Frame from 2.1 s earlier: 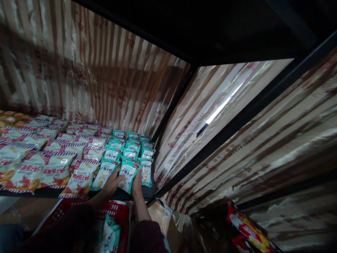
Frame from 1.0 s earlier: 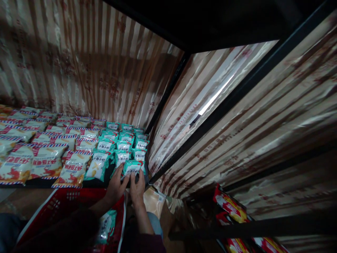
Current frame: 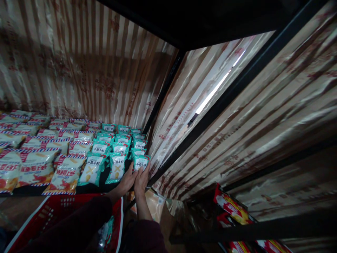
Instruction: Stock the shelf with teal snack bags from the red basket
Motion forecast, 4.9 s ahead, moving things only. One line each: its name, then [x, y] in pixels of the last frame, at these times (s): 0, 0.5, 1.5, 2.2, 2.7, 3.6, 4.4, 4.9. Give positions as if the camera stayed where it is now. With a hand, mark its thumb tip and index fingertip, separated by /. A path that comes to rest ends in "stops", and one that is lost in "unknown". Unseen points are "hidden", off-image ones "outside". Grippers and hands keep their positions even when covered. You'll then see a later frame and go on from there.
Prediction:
left hand: [137, 169]/[136, 162] [135, 170]/[135, 163] [116, 169]/[110, 159] [122, 158]/[116, 154] [119, 160]/[113, 153] [107, 178]/[108, 165] [98, 164]/[94, 154] [98, 158]/[93, 149]
right hand: [143, 168]/[149, 162] [141, 169]/[147, 162] [123, 167]/[129, 158] [128, 154]/[133, 150] [128, 155]/[133, 149] [117, 169]/[121, 157] [106, 160]/[110, 150] [109, 159]/[112, 150]

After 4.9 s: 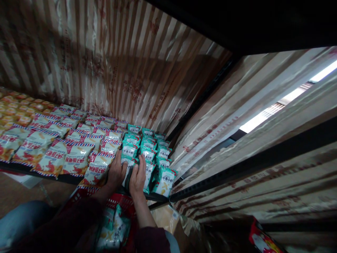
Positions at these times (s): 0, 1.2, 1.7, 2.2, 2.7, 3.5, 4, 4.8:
right hand: [137, 167]/[139, 156] [131, 173]/[133, 163] [131, 175]/[132, 164] [126, 187]/[128, 175] [121, 203]/[125, 188] [118, 234]/[120, 218] [119, 232]/[120, 217] [121, 232]/[123, 218]

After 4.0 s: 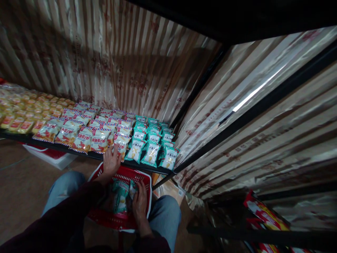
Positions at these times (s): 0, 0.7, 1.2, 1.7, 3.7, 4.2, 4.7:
teal snack bag: hidden hidden [123, 198] [118, 199] [116, 196] [119, 197] [124, 197]
left hand: [121, 154]/[117, 144] [123, 154]/[122, 145] [115, 201]/[119, 201] [113, 207]/[116, 206] unknown
right hand: [138, 191]/[137, 183] [139, 194]/[139, 185] [136, 197]/[138, 187] [135, 198]/[133, 194] [129, 195]/[131, 193] [132, 193]/[134, 193] [135, 192]/[135, 194]

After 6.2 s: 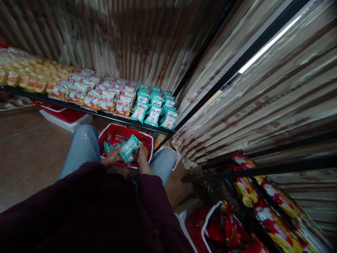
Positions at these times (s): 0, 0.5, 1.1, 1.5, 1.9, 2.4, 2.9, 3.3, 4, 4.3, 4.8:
teal snack bag: [129, 148] [126, 143] [134, 144] [140, 139] [151, 127] [155, 120] [156, 118] [157, 116] stops
right hand: [141, 143]/[138, 147] [133, 143]/[132, 145] [135, 147]/[135, 143] [142, 144]/[143, 138] [151, 133]/[157, 128] [154, 125]/[160, 121] [155, 123]/[162, 119] [156, 122]/[163, 117] [156, 120]/[161, 115] [156, 120]/[162, 114] [155, 129]/[157, 119]

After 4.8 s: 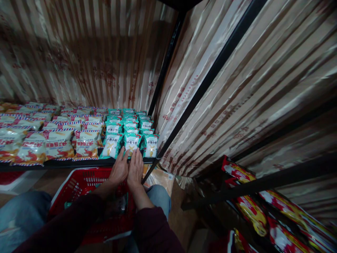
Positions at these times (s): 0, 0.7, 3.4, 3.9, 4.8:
teal snack bag: hidden hidden [98, 202] [95, 202] [93, 208]
right hand: [133, 163]/[134, 150] [134, 162]/[136, 150] [98, 208]/[96, 201] [107, 195]/[109, 193] [106, 201]/[108, 198]

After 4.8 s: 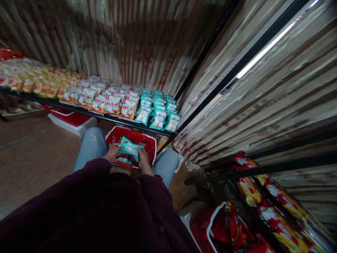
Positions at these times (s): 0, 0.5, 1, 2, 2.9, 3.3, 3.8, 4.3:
teal snack bag: [130, 149] [132, 148] [127, 147] [129, 149] [136, 145] [136, 142] [141, 131] [144, 117]
left hand: [124, 148]/[120, 146] [124, 145]/[121, 143] [124, 138]/[123, 138] [130, 140]/[128, 143] [133, 146]/[131, 147] [133, 144]/[132, 145] [135, 133]/[136, 129] [140, 121]/[138, 116]
right hand: [138, 147]/[138, 148] [139, 146]/[139, 147] [133, 150]/[133, 147] [136, 149]/[135, 147] [136, 148]/[137, 144] [137, 147]/[140, 142] [142, 137]/[146, 131] [144, 122]/[150, 118]

